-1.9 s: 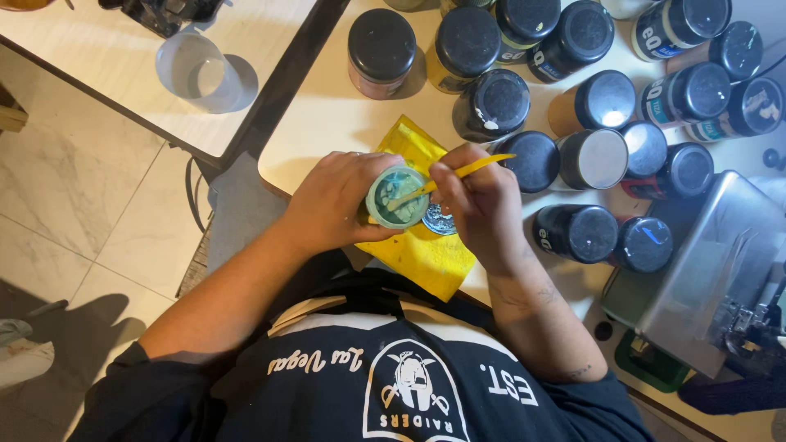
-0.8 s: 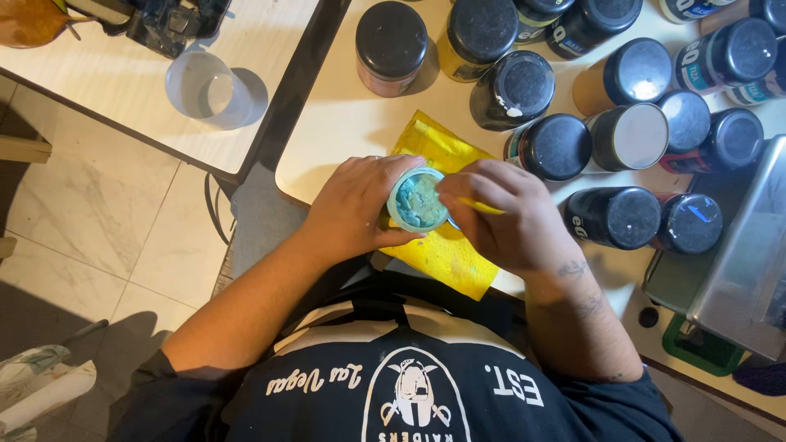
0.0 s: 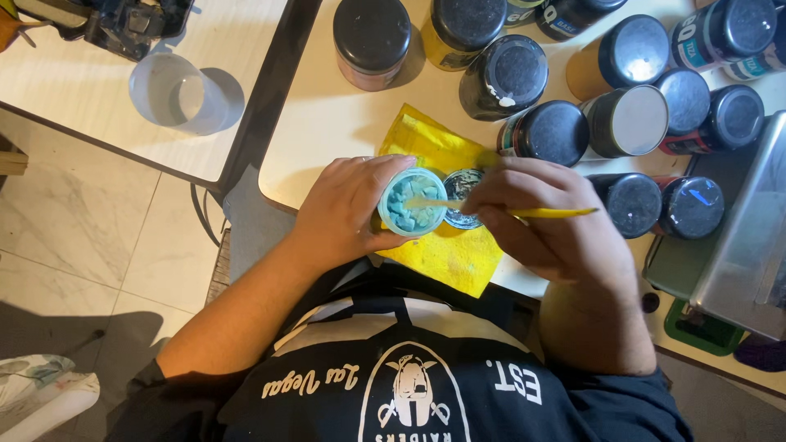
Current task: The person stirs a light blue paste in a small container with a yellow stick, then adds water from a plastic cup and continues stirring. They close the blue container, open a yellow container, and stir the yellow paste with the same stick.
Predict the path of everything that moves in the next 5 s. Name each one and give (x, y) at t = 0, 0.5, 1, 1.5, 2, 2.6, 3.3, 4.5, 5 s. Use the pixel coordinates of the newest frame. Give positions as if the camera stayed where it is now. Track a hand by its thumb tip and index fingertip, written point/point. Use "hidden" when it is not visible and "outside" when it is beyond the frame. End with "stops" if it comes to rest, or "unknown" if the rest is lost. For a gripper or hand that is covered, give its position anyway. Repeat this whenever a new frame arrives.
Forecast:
yellow stirring stick: (504, 210) (452, 223) (455, 215) (458, 210) (452, 224) (481, 185) (468, 185) (477, 212) (464, 221)
right hand: (478, 209)/(468, 213) (422, 215)/(415, 204) (429, 212)/(421, 205) (433, 212)/(426, 209) (428, 212)/(426, 209) (479, 169)/(458, 183) (455, 177)/(435, 198) (438, 211)/(431, 213) (431, 219)/(432, 210)

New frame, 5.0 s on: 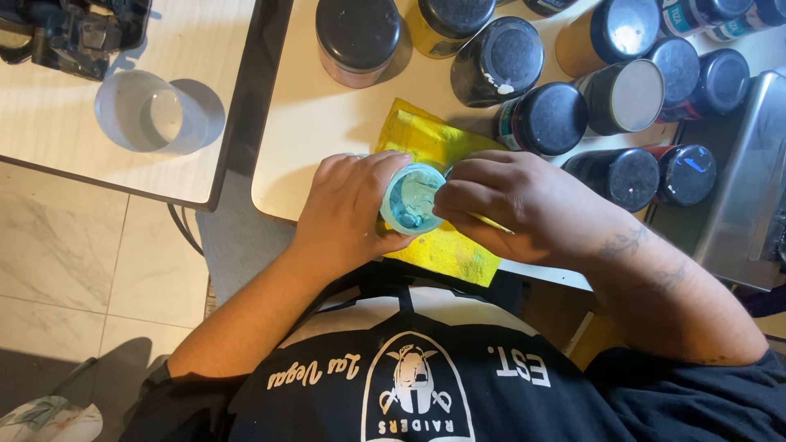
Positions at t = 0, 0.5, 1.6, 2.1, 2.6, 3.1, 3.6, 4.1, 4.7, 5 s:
yellow stirring stick: (476, 217) (488, 207) (484, 223) (471, 209) (466, 221) (462, 228) (469, 218) (462, 216) (480, 220) (453, 186)
left hand: (419, 237)/(405, 162) (419, 237)/(404, 162) (419, 236)/(405, 161) (420, 236)/(404, 163) (415, 225)/(406, 156) (418, 224)/(407, 156) (418, 223)/(407, 156) (417, 220)/(406, 154) (420, 235)/(406, 163) (419, 235)/(403, 164)
right hand: (442, 219)/(442, 209) (452, 210)/(454, 196) (447, 223)/(446, 212) (432, 210)/(433, 198) (427, 218)/(424, 215) (424, 225)/(420, 222) (434, 216)/(431, 212) (428, 215)/(421, 210) (447, 226)/(430, 214) (418, 198)/(446, 206)

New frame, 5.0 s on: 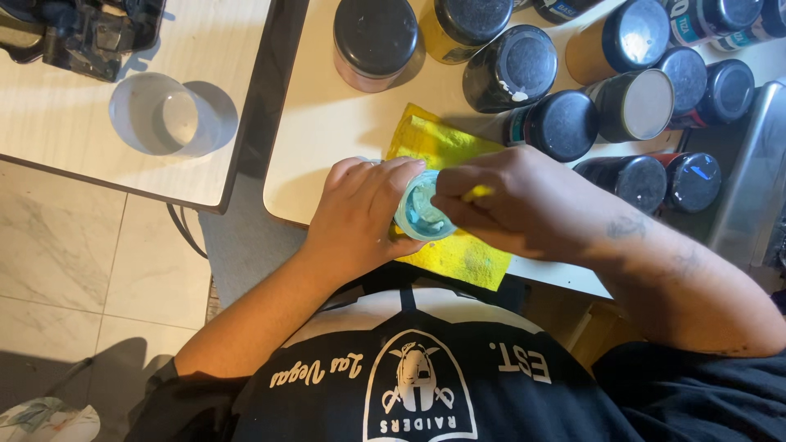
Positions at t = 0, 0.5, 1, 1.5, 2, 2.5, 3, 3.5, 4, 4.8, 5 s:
yellow stirring stick: (470, 194) (489, 228) (495, 184) (472, 240) (484, 211) (502, 214) (485, 219) (516, 221) (476, 207) (492, 202) (481, 212)
right hand: (435, 205)/(462, 214) (459, 216)/(446, 217) (462, 173)/(459, 193) (445, 225)/(442, 224) (454, 207)/(455, 213) (471, 209)/(469, 211) (454, 212)/(455, 217) (483, 211)/(478, 215) (445, 204)/(446, 212) (461, 197)/(463, 203) (451, 203)/(454, 211)

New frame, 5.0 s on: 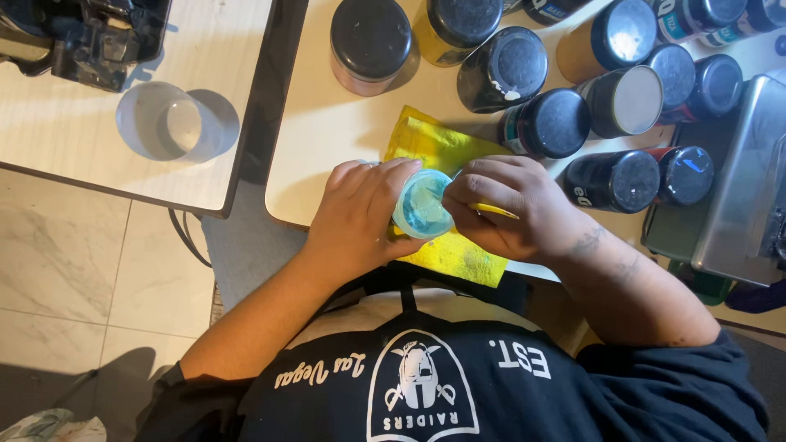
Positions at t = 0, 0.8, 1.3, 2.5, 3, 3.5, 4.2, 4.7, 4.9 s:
small jar of light blue paste: (425, 204) (427, 203) (426, 203) (425, 203) (425, 202) (427, 202) (429, 202) (379, 178) (387, 188)
yellow stirring stick: (479, 207) (483, 196) (489, 218) (498, 201) (491, 214) (523, 208) (560, 204) (483, 231) (474, 254)
left hand: (430, 228)/(419, 161) (431, 226)/(419, 161) (430, 228)/(418, 162) (430, 226)/(420, 163) (427, 228)/(417, 161) (428, 228)/(416, 163) (431, 229)/(417, 158) (403, 199)/(342, 135) (414, 214)/(358, 145)
right hand: (450, 200)/(452, 208) (452, 193)/(453, 197) (448, 212)/(456, 209) (453, 212)/(444, 212) (455, 218)/(457, 220) (482, 206)/(481, 206) (531, 191)/(522, 192) (492, 248)/(470, 241) (500, 222)/(473, 208)

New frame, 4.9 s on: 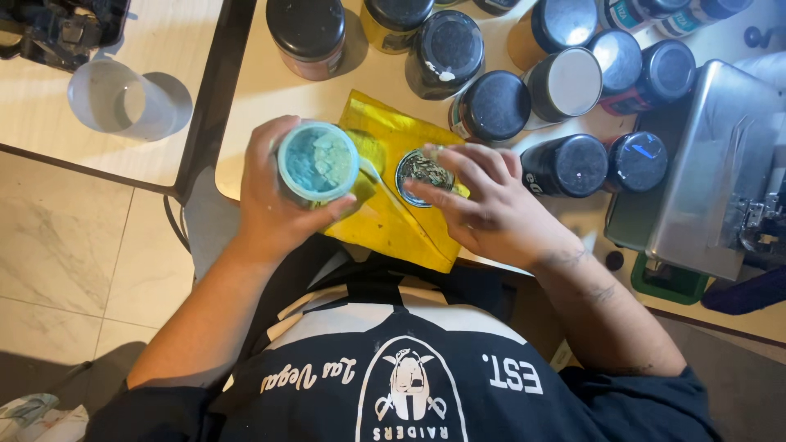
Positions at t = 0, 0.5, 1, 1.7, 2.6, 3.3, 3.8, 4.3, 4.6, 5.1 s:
small jar of light blue paste: (317, 163) (345, 194) (345, 188) (324, 187) (324, 187) (348, 191) (352, 180) (344, 186) stops
translucent plastic cup: (119, 99) (119, 99) (119, 99) (113, 103) (371, 174) (382, 164) (400, 136) (391, 142) (311, 175) (94, 118)
black lid smeared with paste: (425, 177) (396, 187) (397, 155) (430, 185) stops
left hand: (356, 195)/(293, 123) (364, 232)/(344, 159) (366, 226)/(342, 151) (179, 139)/(43, 72) (355, 253)/(306, 131) (370, 227)/(344, 155) (369, 219)/(341, 147) (359, 236)/(329, 151) (336, 234)/(284, 115) (142, 137)/(54, 97)
right hand: (443, 205)/(410, 188) (402, 211)/(360, 147) (388, 191)/(384, 118) (424, 219)/(464, 166) (353, 201)/(370, 119) (388, 157)/(348, 167) (387, 159)/(400, 90) (373, 203)/(395, 103) (300, 230)/(323, 122) (414, 217)/(421, 190)

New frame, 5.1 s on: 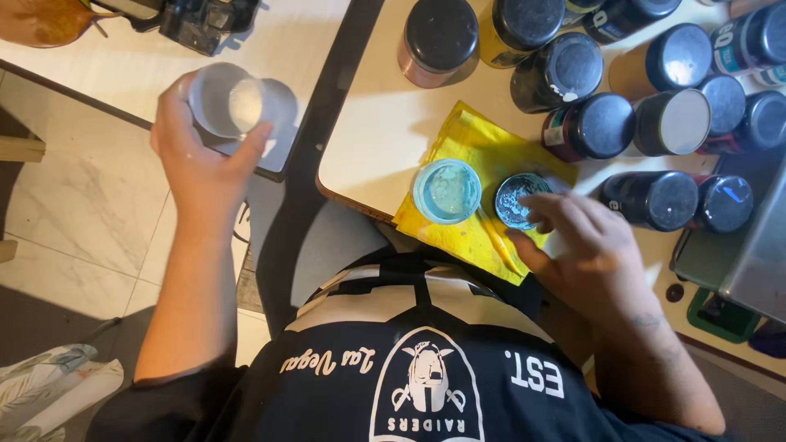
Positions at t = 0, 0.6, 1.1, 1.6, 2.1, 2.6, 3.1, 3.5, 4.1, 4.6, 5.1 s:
small jar of light blue paste: (447, 192) (448, 196) (466, 187) stops
yellow stirring stick: (497, 241) (513, 228) (672, 209) (513, 176) (507, 155) (543, 173) (508, 169) (545, 167) (539, 176) (558, 179) (500, 159)
left hand: (266, 124)/(201, 78) (457, 238)/(430, 154) (478, 221)/(463, 150) (474, 210)/(464, 144) (474, 216)/(461, 145) (475, 217)/(462, 147) (477, 217)/(463, 147) (477, 215)/(460, 147) (473, 210)/(464, 143) stops
right hand: (512, 232)/(525, 208) (528, 247)/(528, 239) (722, 218)/(705, 207) (522, 181)/(512, 184) (530, 206)/(506, 186) (566, 166)/(546, 162) (507, 130)/(504, 132) (573, 150)/(566, 147) (531, 167)/(519, 153) (542, 179)/(528, 182) (511, 181)/(498, 179)

